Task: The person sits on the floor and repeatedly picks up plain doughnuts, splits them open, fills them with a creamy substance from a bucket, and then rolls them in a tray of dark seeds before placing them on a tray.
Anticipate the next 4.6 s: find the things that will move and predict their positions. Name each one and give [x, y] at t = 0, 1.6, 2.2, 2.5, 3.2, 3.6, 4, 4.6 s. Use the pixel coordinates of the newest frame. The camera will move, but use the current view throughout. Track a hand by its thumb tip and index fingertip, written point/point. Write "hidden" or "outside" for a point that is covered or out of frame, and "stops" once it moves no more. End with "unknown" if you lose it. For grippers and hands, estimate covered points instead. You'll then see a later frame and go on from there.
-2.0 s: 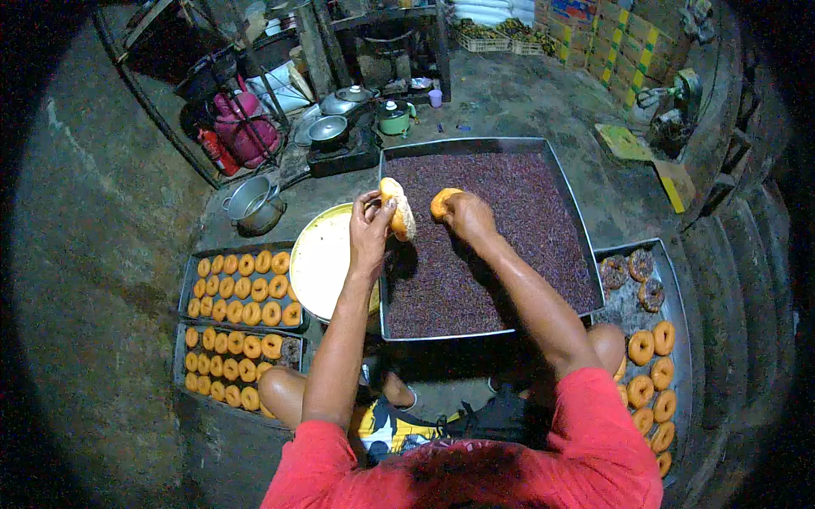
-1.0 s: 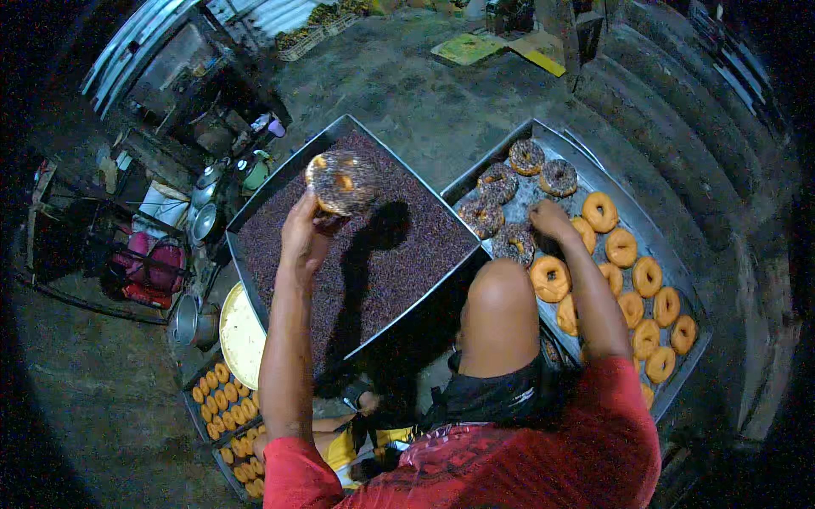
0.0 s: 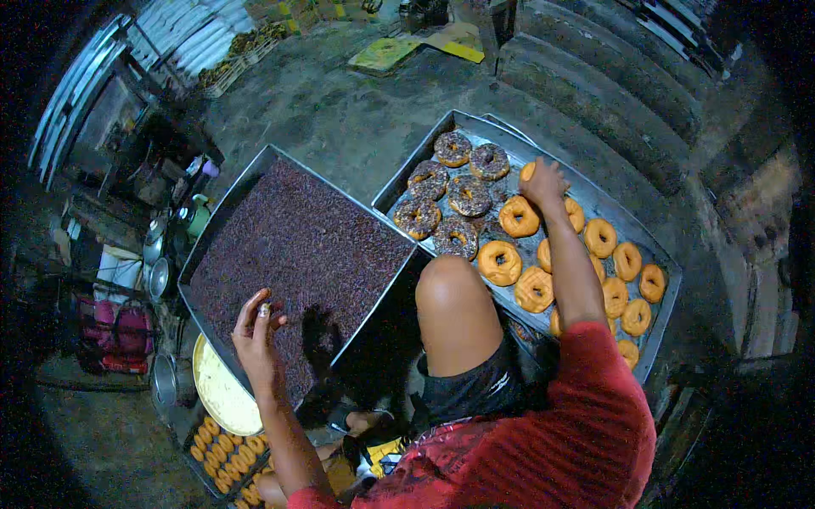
ring doughnut: [535, 176] [224, 376] [200, 353] [230, 283] [420, 170] [506, 214] stops
ring doughnut: [518, 216] [249, 393] [235, 358] [238, 330] [249, 316] [332, 200] [450, 196] [525, 181]
left hand: [262, 307]/[264, 290] [230, 407]/[220, 404] [209, 380]/[212, 360] [234, 350]/[218, 336] [252, 324]/[253, 317] [321, 189]/[336, 182] [420, 176]/[431, 177] [307, 288]/[313, 272]
right hand: [522, 183]/[537, 162] [228, 386]/[224, 368] [213, 366]/[195, 345] [233, 288]/[224, 273] [430, 161]/[423, 163] [533, 178]/[534, 179] [480, 171]/[465, 169] [553, 219]/[565, 194]

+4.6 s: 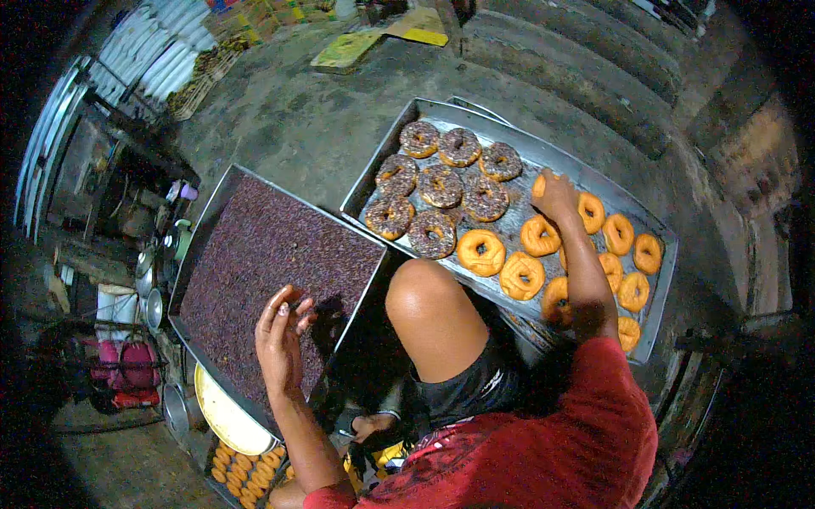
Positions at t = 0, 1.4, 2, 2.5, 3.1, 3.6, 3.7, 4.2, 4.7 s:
ring doughnut: [545, 190] [264, 398] [196, 374] [218, 370] [246, 295] [535, 210] [525, 222] stops
ring doughnut: [540, 235] [246, 444] [237, 389] [222, 368] [257, 343] [215, 339] [231, 291] [491, 191] [537, 181]
left hand: [284, 307]/[289, 290] [230, 466]/[228, 454] [229, 403]/[222, 391] [221, 379]/[208, 363] [265, 355]/[264, 351] [215, 343]/[213, 333] [220, 306]/[219, 294] [465, 187]/[470, 190] [481, 248]/[470, 236]
right hand: [537, 198]/[546, 171] [267, 403]/[260, 391] [199, 368]/[190, 349] [223, 364]/[211, 347] [251, 297]/[256, 293] [540, 187]/[534, 191] [535, 197]/[532, 203] [519, 173]/[508, 175] [575, 197]/[576, 191]

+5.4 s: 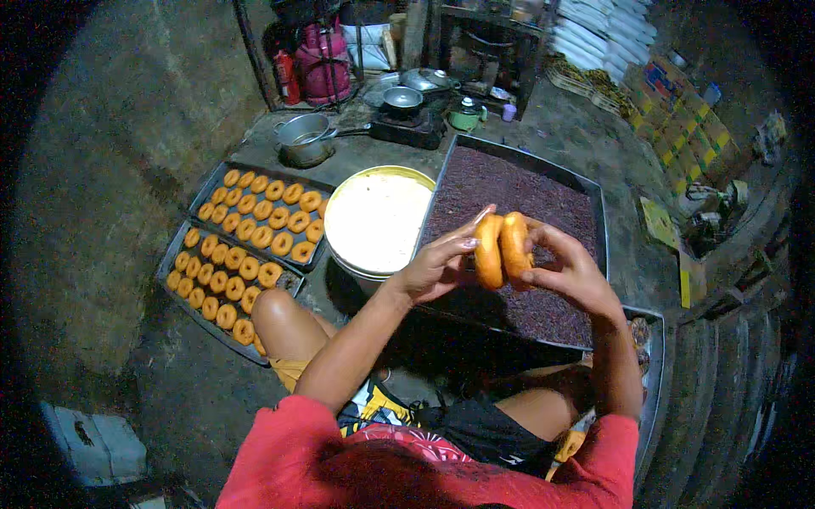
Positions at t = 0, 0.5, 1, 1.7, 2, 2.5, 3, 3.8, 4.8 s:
ring doughnut: [516, 248] [395, 249] [476, 196] [533, 234] [552, 225] [626, 463] [620, 457] stops
ring doughnut: [489, 251] [327, 220] [398, 217] [494, 245] [496, 238] [534, 233] [628, 396] hidden hidden
ring doughnut: [573, 446] [573, 446] [573, 446] [573, 446] [573, 446] [573, 446] [569, 446] [689, 360] [390, 208]
ring doughnut: [586, 477] [586, 477] [586, 477] [586, 477] [586, 477] [586, 477] [586, 477] [636, 338] [333, 215]
left hand: [476, 241]/[494, 213] [339, 226]/[324, 197] [402, 220]/[406, 206] [473, 257]/[482, 237] [472, 245]/[477, 240] [499, 216]/[505, 210] [621, 374]/[627, 365] [648, 307]/[658, 331] [356, 225]/[342, 202]
right hand: [517, 277]/[522, 232] [384, 247]/[388, 238] [477, 197]/[487, 169] [521, 237]/[521, 234] [549, 220]/[555, 226] [628, 466]/[629, 461] [565, 440]/[573, 444] [675, 359]/[685, 357] [390, 208]/[393, 197]

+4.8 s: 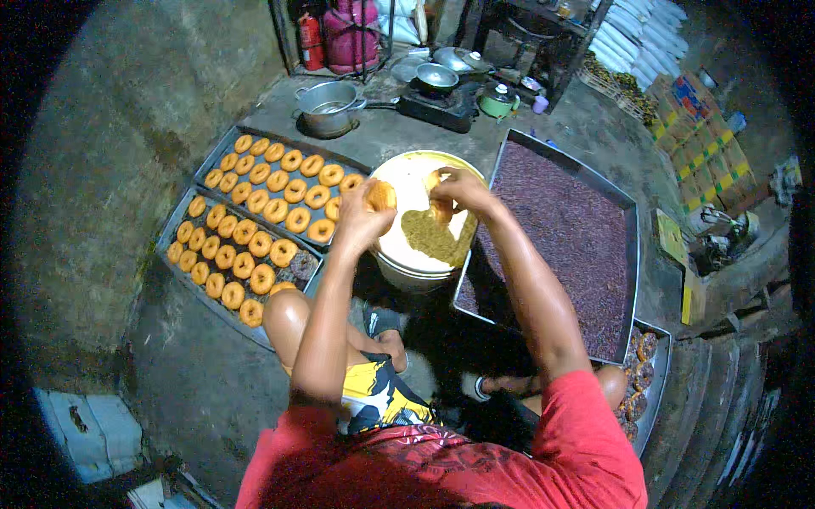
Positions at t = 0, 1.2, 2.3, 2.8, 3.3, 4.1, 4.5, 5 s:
ring doughnut: [441, 197] [584, 293] [609, 426] [585, 454] stops
ring doughnut: [379, 200] [543, 288] [681, 404] [576, 458] [581, 453] stops
ring doughnut: [574, 488] [574, 488] [574, 488] [564, 500] [620, 493] [443, 206] [434, 204] [530, 222]
ring doughnut: outside outside outside outside [598, 479] [401, 216] [379, 201] [483, 210]
left hand: [403, 212]/[386, 184] [515, 282]/[529, 277] [676, 369]/[673, 368] [577, 443]/[576, 437] [645, 446]/[640, 443] [389, 218]/[383, 182] [396, 211]/[383, 179] [468, 204]/[470, 183]
right hand: [439, 197]/[440, 183] [555, 290]/[561, 281] [597, 416]/[600, 410] [542, 494]/[549, 496] [602, 488]/[608, 484] [435, 218]/[441, 182] [431, 205]/[436, 191] [529, 223]/[543, 194]

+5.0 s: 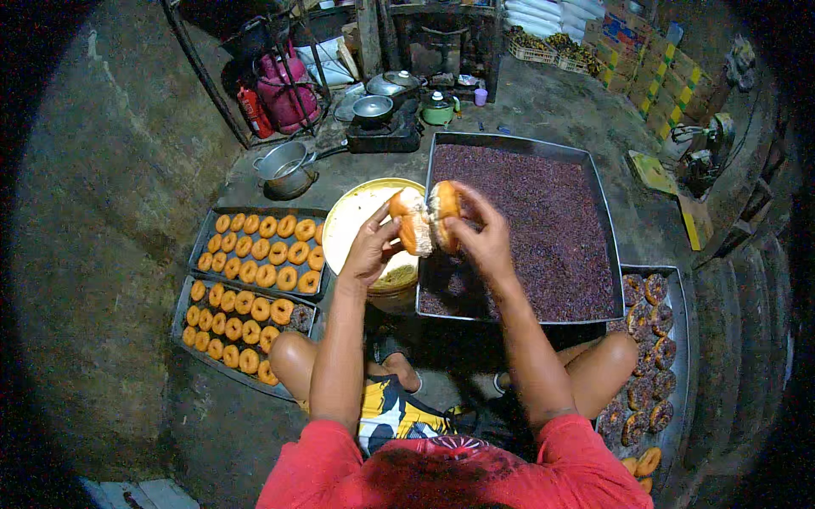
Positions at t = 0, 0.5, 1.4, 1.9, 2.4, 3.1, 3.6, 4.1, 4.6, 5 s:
ring doughnut: [444, 216] [517, 194] [607, 231] [608, 448] stops
ring doughnut: [413, 221] [474, 226] [470, 234] [674, 377] [605, 484] hidden hidden hidden hidden hidden
ring doughnut: outside outside outside outside outside [715, 402] [425, 222] [385, 272] [403, 172] [416, 204]
ring doughnut: [631, 495] [631, 495] [631, 495] [631, 495] [631, 495] [660, 359] [412, 242] [310, 258] [404, 253] [395, 213]
left hand: [399, 221]/[401, 202] [468, 249]/[476, 216] [460, 233]/[468, 222] [662, 353]/[663, 343] [612, 468]/[620, 461] [660, 348]/[669, 345] [392, 236]/[408, 220] [309, 253]/[293, 242] [412, 263]/[403, 245] [383, 211]/[398, 203]
right hand: [454, 217]/[461, 185] [514, 198]/[518, 184] [614, 237]/[613, 226] [604, 459]/[603, 451] [569, 505]/outside [680, 389]/[693, 373] [426, 238]/[427, 201] [393, 268]/[395, 259] [418, 169]/[416, 172] [426, 217]/[433, 209]

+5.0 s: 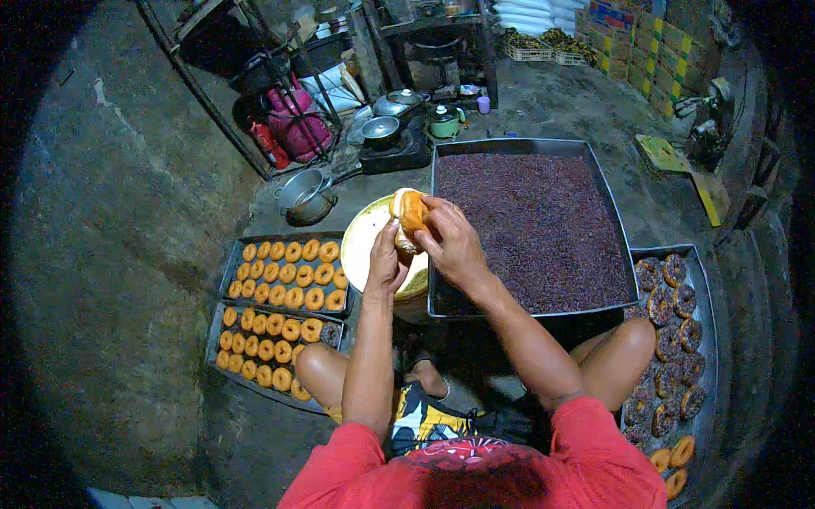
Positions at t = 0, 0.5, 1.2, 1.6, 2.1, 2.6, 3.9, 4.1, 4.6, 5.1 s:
ring doughnut: [414, 211] [497, 195] [417, 210] [479, 203] [496, 199] [477, 225] [668, 487] [628, 502] stops
ring doughnut: [401, 223] [440, 218] [403, 224] [411, 223] [426, 234] [430, 235] [523, 230] [532, 234] [640, 243] [680, 345]
left hand: [393, 223]/[407, 214] [415, 219]/[424, 208] [386, 229]/[399, 218] [384, 232]/[400, 217] [400, 237]/[418, 223] [412, 239]/[421, 226] [490, 231]/[507, 219] [499, 231]/[511, 221] [606, 208]/[623, 221] [669, 264]/[668, 269]
right hand: [429, 223]/[436, 215] [501, 195]/[502, 193] [426, 218]/[432, 207] [495, 201]/[487, 202] [516, 201]/[507, 192] [492, 219]/[492, 222] [663, 486]/[656, 487] [635, 489]/[630, 496] [696, 314]/[684, 303] [700, 369]/[702, 356]

